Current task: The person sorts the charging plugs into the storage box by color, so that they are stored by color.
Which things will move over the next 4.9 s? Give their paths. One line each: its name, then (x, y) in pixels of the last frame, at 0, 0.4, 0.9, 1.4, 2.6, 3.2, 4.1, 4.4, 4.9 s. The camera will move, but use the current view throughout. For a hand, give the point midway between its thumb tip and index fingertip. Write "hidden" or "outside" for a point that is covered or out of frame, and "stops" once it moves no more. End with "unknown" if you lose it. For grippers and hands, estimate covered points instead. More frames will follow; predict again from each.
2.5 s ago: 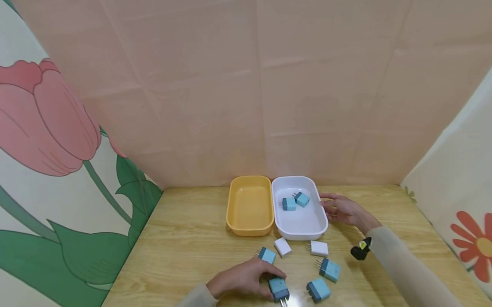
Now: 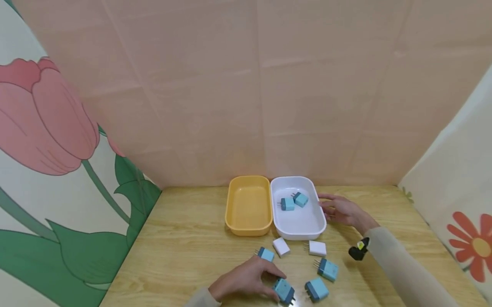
blue two-tone charging plug: (284, 291) (285, 291) (286, 286) (286, 280) (290, 258) (291, 248) (291, 234) (292, 227) (291, 217)
left hand: (292, 289) (293, 288) (293, 284) (293, 279) (296, 256) (297, 246) (297, 233) (298, 225) (298, 215)

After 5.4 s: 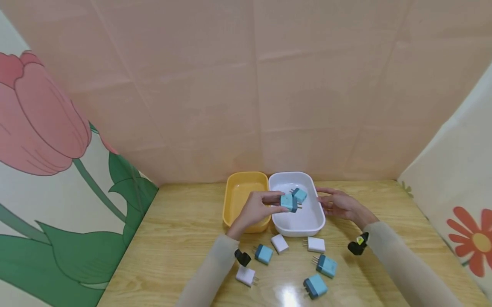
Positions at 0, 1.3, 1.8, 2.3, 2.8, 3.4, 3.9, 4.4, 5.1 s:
blue two-tone charging plug: (289, 203) (297, 193) (302, 195) (304, 196) (303, 199) (305, 203) (305, 206) (301, 211) (301, 211)
left hand: (296, 202) (304, 192) (309, 193) (312, 194) (312, 198) (315, 201) (315, 203) (313, 199) (306, 202)

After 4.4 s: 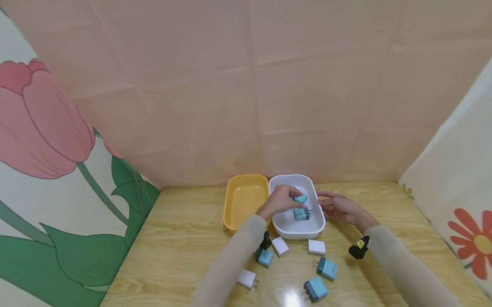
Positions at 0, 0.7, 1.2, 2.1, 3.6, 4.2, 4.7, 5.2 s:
left hand: (313, 201) (306, 204) (297, 211) (290, 239) (273, 254) (271, 257) stops

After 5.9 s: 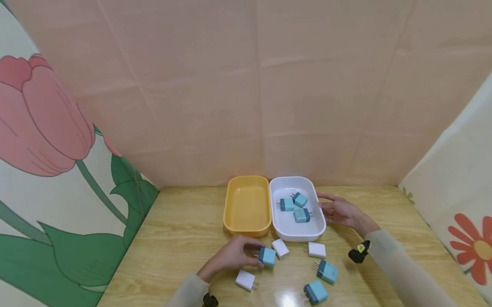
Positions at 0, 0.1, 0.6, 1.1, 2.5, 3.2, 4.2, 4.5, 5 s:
blue two-tone charging plug: (267, 257) (267, 256) (265, 249) (262, 241) (266, 222) (272, 213) (274, 205) (276, 200) (280, 196)
left hand: (275, 258) (275, 258) (273, 249) (269, 242) (273, 223) (280, 214) (281, 206) (283, 201) (288, 196)

